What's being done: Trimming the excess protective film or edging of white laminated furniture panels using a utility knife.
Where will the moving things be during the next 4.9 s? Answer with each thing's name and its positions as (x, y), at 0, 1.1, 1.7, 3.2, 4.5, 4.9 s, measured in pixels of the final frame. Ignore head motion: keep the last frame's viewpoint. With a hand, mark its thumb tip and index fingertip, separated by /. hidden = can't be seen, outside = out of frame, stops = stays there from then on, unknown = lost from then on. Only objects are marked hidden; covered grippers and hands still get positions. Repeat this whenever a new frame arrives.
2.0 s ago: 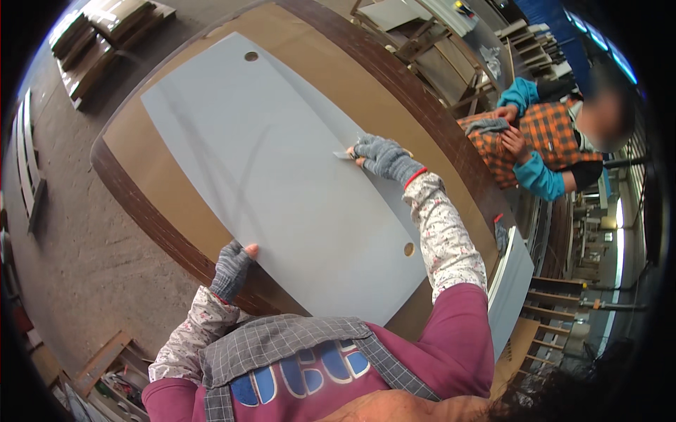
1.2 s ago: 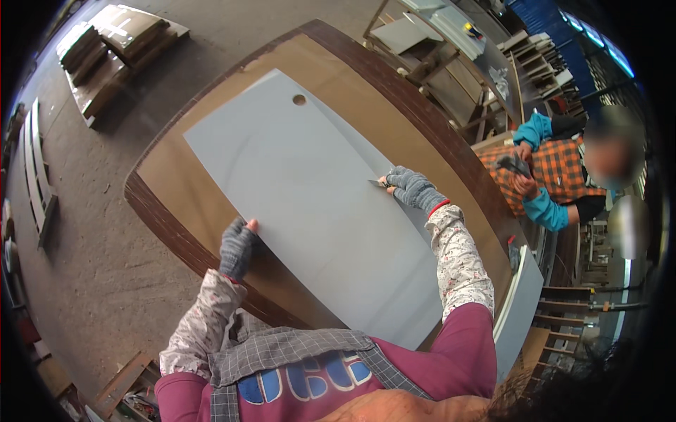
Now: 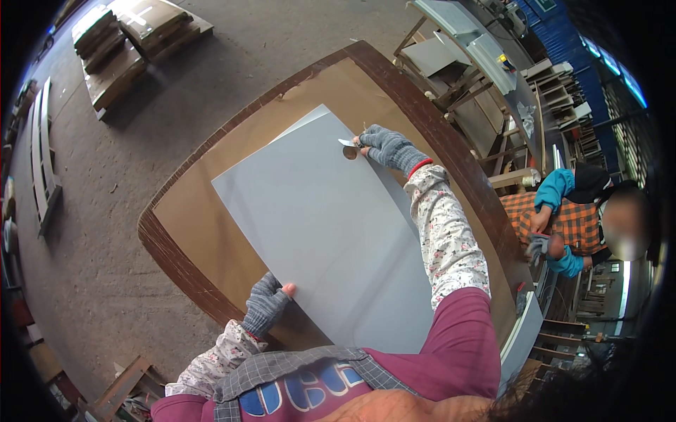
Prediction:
large white panel with two holes: (333, 237) (332, 237) (343, 252) (400, 308) (416, 354) (417, 354)
yellow utility knife: (354, 146) (342, 126) (420, 308) (339, 383) (307, 377) (324, 391)
left hand: (293, 285)/(289, 280) (293, 290)/(288, 285) (268, 242)/(268, 243) (286, 326)/(283, 327) (343, 360)/(341, 360) (343, 359)/(343, 359)
right hand: (363, 151)/(358, 139) (350, 131)/(345, 121) (416, 303)/(414, 291) (340, 381)/(346, 377) (297, 378)/(310, 379) (319, 393)/(326, 392)

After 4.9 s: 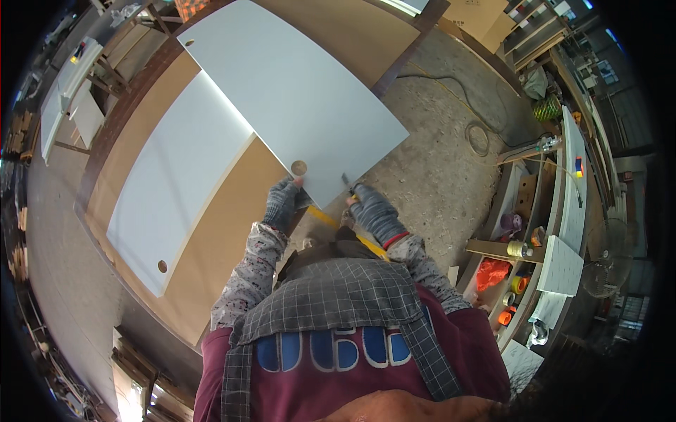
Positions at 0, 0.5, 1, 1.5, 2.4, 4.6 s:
large white panel with two holes: (294, 97) (291, 95) (257, 117) (256, 124) (254, 116) (204, 179)
yellow utility knife: (352, 192) (422, 148) (368, 206) (348, 208) (306, 85) (332, 15)
left hand: (300, 179)/(306, 177) (296, 179)/(302, 178) (222, 232)/(233, 226) (263, 217)/(273, 209) (265, 233)/(272, 223) (224, 324)/(227, 322)
right hand: (351, 198)/(355, 188) (411, 147)/(416, 142) (374, 207)/(367, 191) (358, 214)/(351, 198) (315, 93)/(309, 86) (325, 46)/(326, 45)

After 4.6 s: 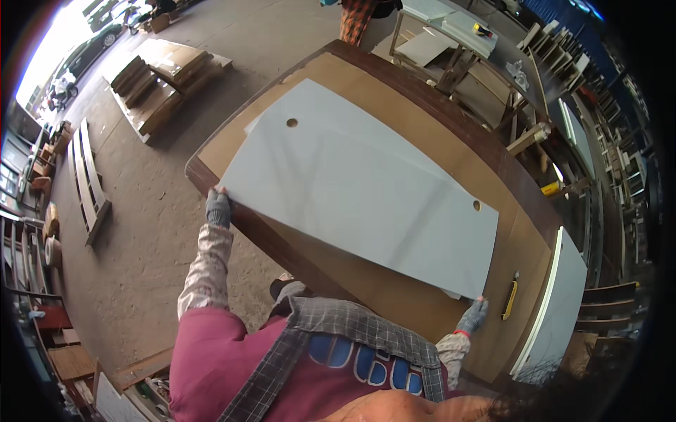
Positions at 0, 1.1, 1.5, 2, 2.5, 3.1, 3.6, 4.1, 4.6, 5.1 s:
large white panel with two holes: (359, 190) (391, 167) (379, 174) (396, 190) (386, 185) (391, 156) stops
left hand: (223, 187)/(224, 189) (273, 131)/(277, 131) (253, 130)/(258, 128) (251, 124)/(251, 127) (261, 136)/(265, 134) (346, 259)/(351, 260) (367, 302)/(367, 303) (348, 326)/(347, 324) (331, 367)/(332, 363) (311, 369)/(312, 362)
right hand: (483, 297)/(484, 297) (476, 305)/(476, 310) (463, 309)/(462, 308) (464, 307)/(463, 305) (471, 317)/(467, 311) (353, 380)/(351, 379) (236, 380)/(231, 386) (207, 421)/(204, 420) (201, 391)/(199, 389) (207, 376)/(207, 375)

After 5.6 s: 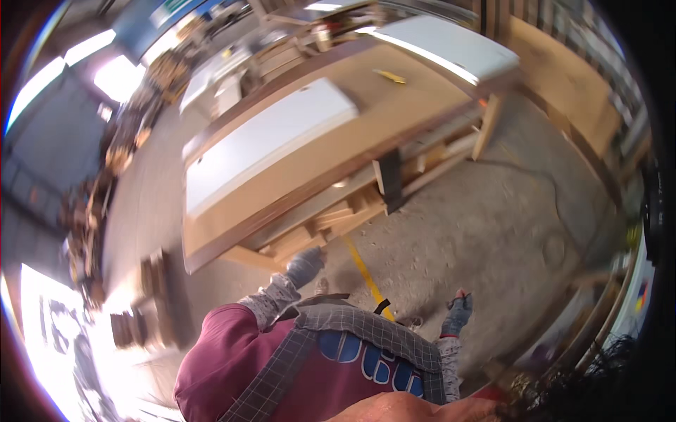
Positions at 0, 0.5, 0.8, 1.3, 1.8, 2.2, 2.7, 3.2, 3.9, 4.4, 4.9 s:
small edge-finishing tool: (463, 294) (239, 215) (213, 201) (210, 208) (210, 205) (210, 206) (208, 202) (208, 207) (207, 214) (210, 206) (212, 209)
left hand: (323, 258)/(322, 254) (224, 236)/(217, 231) (225, 225)/(210, 220) (226, 223)/(211, 219) unknown
right hand: (455, 295)/(454, 293) (240, 213)/(241, 212) (212, 201)/(214, 201) (209, 207)/(210, 206) (209, 204)/(209, 204) (209, 206)/(209, 205) (208, 203)/(208, 203) (207, 206)/(207, 205) (207, 214)/(208, 211) (210, 204)/(210, 203) (210, 205)/(210, 203)

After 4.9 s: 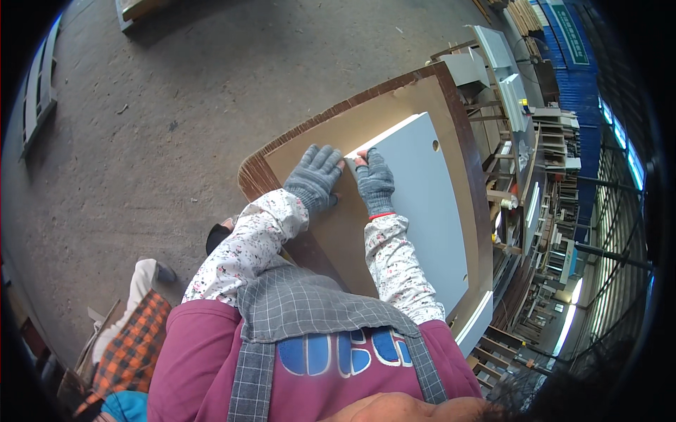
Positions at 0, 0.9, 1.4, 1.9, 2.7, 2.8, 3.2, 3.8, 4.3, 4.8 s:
right hand: (364, 157)/(366, 154) (363, 155)/(369, 155) (363, 159)/(367, 158) (364, 155)/(369, 154) (359, 160)/(360, 151) (334, 161)/(337, 159) (330, 216)/(329, 214) (297, 311)/(295, 309) (202, 340)/(200, 338) (149, 335)/(148, 332)

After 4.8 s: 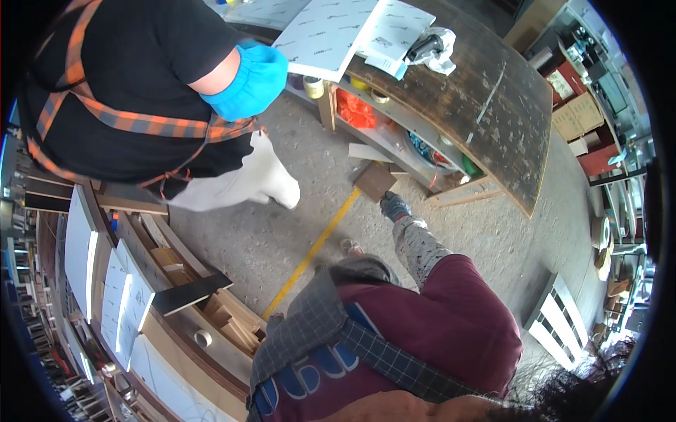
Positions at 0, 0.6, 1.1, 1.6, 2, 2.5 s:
left hand: (272, 305)/(270, 306) (285, 317)/(284, 320) (262, 295)/(258, 296) (320, 336)/(316, 338) (324, 315)/(323, 314) (244, 362)/(243, 359)
right hand: (381, 199)/(382, 199) (378, 164)/(377, 164) (332, 118)/(333, 121) (353, 146)/(353, 149) (279, 226)/(279, 227) (154, 276)/(155, 274)

